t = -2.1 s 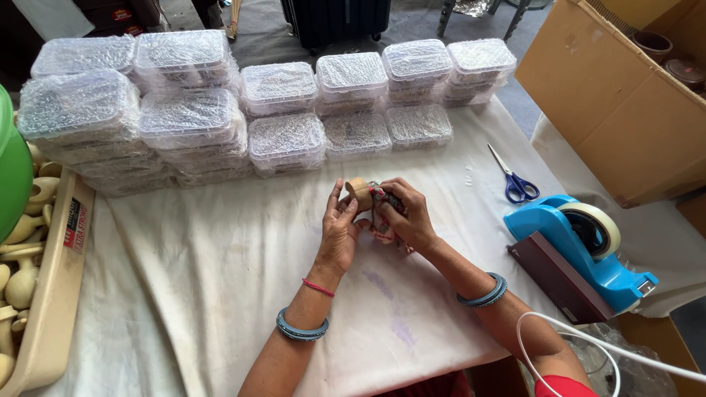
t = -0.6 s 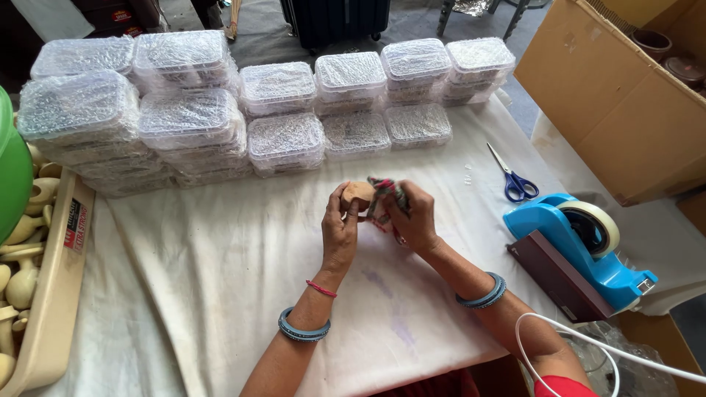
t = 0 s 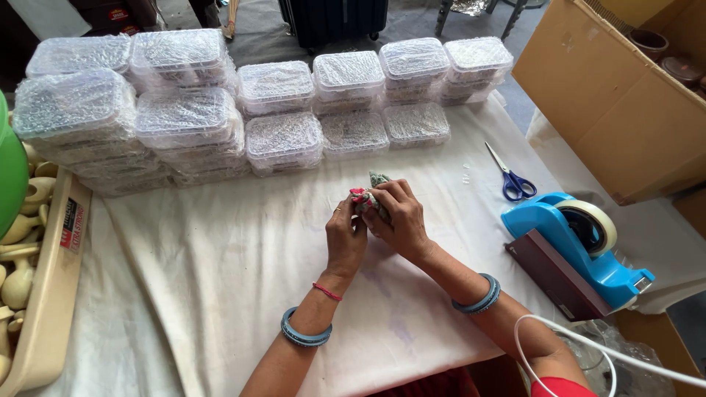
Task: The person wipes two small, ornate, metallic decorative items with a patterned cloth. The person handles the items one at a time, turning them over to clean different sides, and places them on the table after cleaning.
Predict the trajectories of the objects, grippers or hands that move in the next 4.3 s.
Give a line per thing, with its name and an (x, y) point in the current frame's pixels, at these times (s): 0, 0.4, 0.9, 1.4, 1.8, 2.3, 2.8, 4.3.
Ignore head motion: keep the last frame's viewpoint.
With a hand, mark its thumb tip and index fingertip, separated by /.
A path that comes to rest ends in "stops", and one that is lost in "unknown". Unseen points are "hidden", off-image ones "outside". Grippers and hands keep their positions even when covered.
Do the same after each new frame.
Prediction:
paisley-shaped carved block: (347, 203) (342, 206) (364, 194) (358, 210) (353, 202) (354, 212) (340, 202) hidden
red and green patterned cloth: (371, 196) (368, 201) (382, 209) (380, 202) (366, 203) (368, 207) (366, 210) (366, 201)
left hand: (360, 214)/(357, 192) (349, 201)/(349, 190) (356, 198)/(369, 194) (342, 194)/(367, 193) (338, 195)/(364, 191) (342, 195)/(366, 191) (317, 193)/(341, 185) (335, 198)/(352, 189)
right hand: (364, 209)/(369, 190) (361, 223)/(359, 189) (378, 191)/(382, 199) (377, 199)/(380, 180) (359, 228)/(359, 203) (364, 223)/(364, 201) (363, 231)/(360, 211) (359, 222)/(360, 183)

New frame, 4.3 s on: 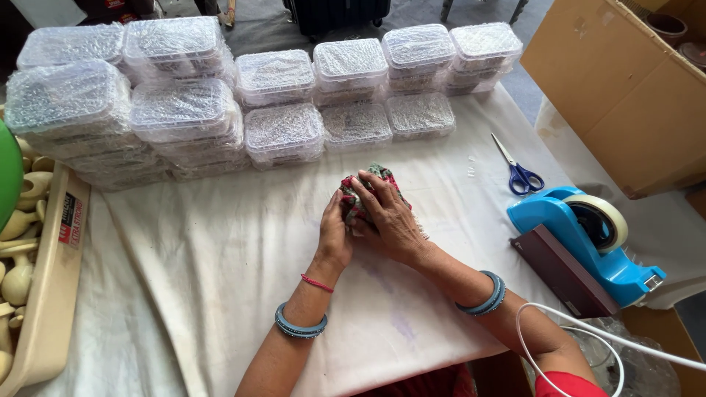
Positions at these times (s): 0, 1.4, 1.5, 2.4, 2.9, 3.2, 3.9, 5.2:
paisley-shaped carved block: hidden (361, 191) (360, 192) (380, 200) (350, 185) (363, 196) (354, 196) (359, 192)
red and green patterned cloth: (367, 195) (378, 201) (373, 203) (401, 206) (381, 195) (377, 202) (379, 203) (379, 209)
left hand: (337, 191)/(354, 182) (342, 192)/(364, 187) (338, 191)/(359, 183) (385, 211)/(381, 189) (336, 194)/(350, 182) (350, 192)/(369, 180) (341, 190)/(355, 185) (347, 192)/(352, 185)
right hand: (360, 216)/(361, 176) (363, 224)/(358, 211) (365, 223)/(361, 210) (392, 180)/(386, 175) (375, 213)/(367, 200) (381, 197)/(373, 172) (382, 193)/(380, 169) (370, 207)/(371, 175)

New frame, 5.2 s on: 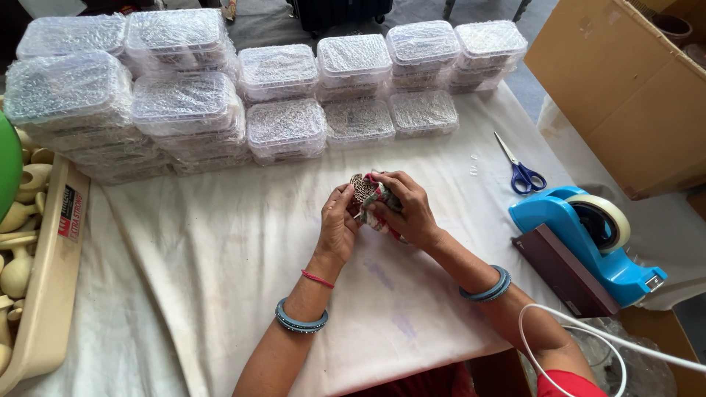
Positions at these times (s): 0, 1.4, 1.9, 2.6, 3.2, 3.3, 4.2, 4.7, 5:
paisley-shaped carved block: (361, 189) (365, 198) (357, 202) (361, 203) (362, 215) (361, 215) (362, 175) (351, 178) (358, 188)
red and green patterned cloth: (381, 205) (388, 204) (371, 203) (381, 196) (378, 202) (380, 198) (383, 196) (382, 215) (385, 239)
left hand: (348, 188)/(353, 182) (354, 192)/(360, 171) (340, 186)/(363, 173) (340, 185)/(358, 171) (346, 188)/(348, 174) (345, 187)/(349, 175) (360, 194)/(356, 193) (343, 194)/(338, 188) (339, 193)/(339, 178)
right hand: (372, 204)/(373, 172) (385, 182)/(384, 185) (368, 202)/(370, 179) (381, 203)/(377, 185) (369, 200)/(369, 188) (371, 200)/(376, 188) (379, 188)/(380, 170) (367, 258)/(348, 239) (376, 217)/(369, 192)

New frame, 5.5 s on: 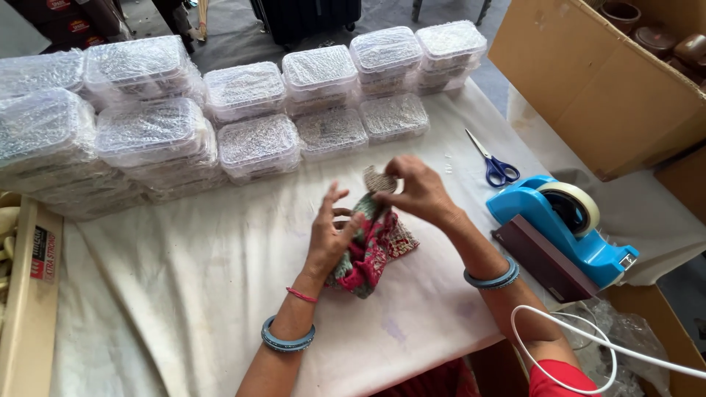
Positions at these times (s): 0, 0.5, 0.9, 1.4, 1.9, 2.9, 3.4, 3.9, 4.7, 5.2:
paisley-shaped carved block: (379, 181) (397, 187) (390, 187) stops
red and green patterned cloth: (373, 243) (373, 251) (341, 247) (349, 250) (357, 253) (356, 263) (356, 263) (356, 263) (386, 216) (349, 225)
left hand: (362, 215)/(339, 183) (376, 236)/(374, 211) (327, 212)/(321, 200) outside outside unknown
right hand: (377, 201)/(388, 177) (386, 190)/(398, 176) (342, 256)/(328, 214) (357, 249)/(342, 226) (364, 252)/(350, 227) (351, 257)/(339, 231) (342, 284)/(321, 240) (341, 271)/(325, 238) (389, 223)/(382, 198) (353, 243)/(342, 221)

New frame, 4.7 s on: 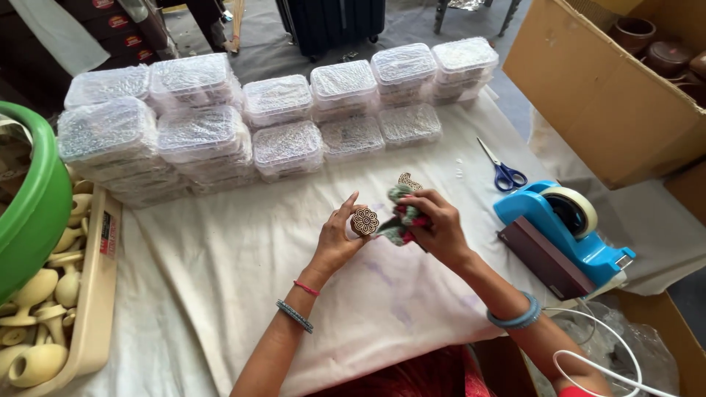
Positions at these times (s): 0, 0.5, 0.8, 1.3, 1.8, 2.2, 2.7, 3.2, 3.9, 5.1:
round floral carved block: (364, 222) (361, 221) (360, 221) (357, 220) (362, 224) (356, 225) (350, 220) (366, 233) (369, 219) (356, 209)
red and green patterned cloth: (405, 217) (370, 225) (367, 212) (368, 215) (379, 219) (371, 228) (371, 210) (382, 223) (390, 221) (381, 219)
left hand: (371, 238)/(356, 191) (363, 238)/(346, 187) (368, 239)/(349, 188) (369, 241)/(347, 189) (368, 242)/(346, 188) (370, 240)/(341, 189) (371, 230)/(353, 207) (385, 252)/(365, 215) (376, 233)/(369, 207) (357, 219)/(358, 200)
right hand: (408, 223)/(401, 199) (373, 242)/(363, 221) (369, 222)/(363, 204) (375, 225)/(365, 210) (382, 232)/(374, 214) (379, 241)/(369, 223) (371, 218)/(371, 194) (377, 209)/(369, 209) (387, 203)/(382, 201) (374, 215)/(373, 200)

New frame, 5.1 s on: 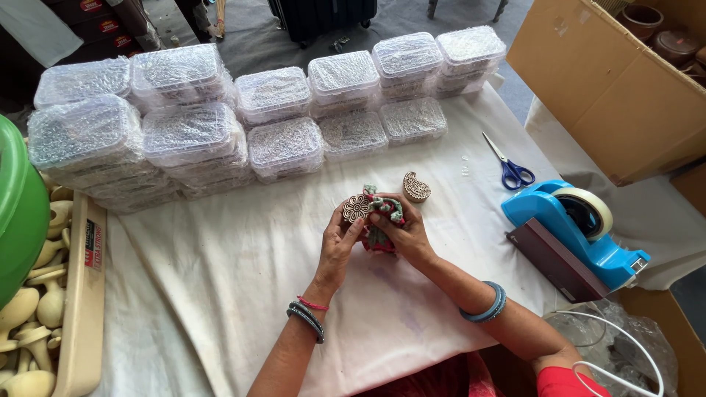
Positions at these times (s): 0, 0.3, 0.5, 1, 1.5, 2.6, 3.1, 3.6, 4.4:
round floral carved block: (356, 210) (362, 218) (354, 216) (362, 229) (365, 238) (352, 224) (343, 230) (337, 225) (342, 220)
red and green patterned cloth: (382, 219) (383, 223) (381, 223) (383, 227) (382, 226) (380, 208) (361, 221) (357, 235) (364, 220)
left hand: (358, 220)/(357, 199) (354, 224)/(358, 195) (348, 217)/(345, 199) (355, 220)/(358, 209) (357, 223)/(359, 218) (330, 209)/(354, 204) (325, 210)/(348, 220) (317, 208)/(347, 214) (325, 207)/(348, 208)
right hand: (376, 216)/(374, 200) (382, 208)/(374, 196) (376, 217)/(371, 202) (376, 212)/(372, 207) (370, 216)/(367, 209) (373, 221)/(373, 199) (371, 244)/(356, 225) (373, 260)/(349, 241) (373, 248)/(356, 217)

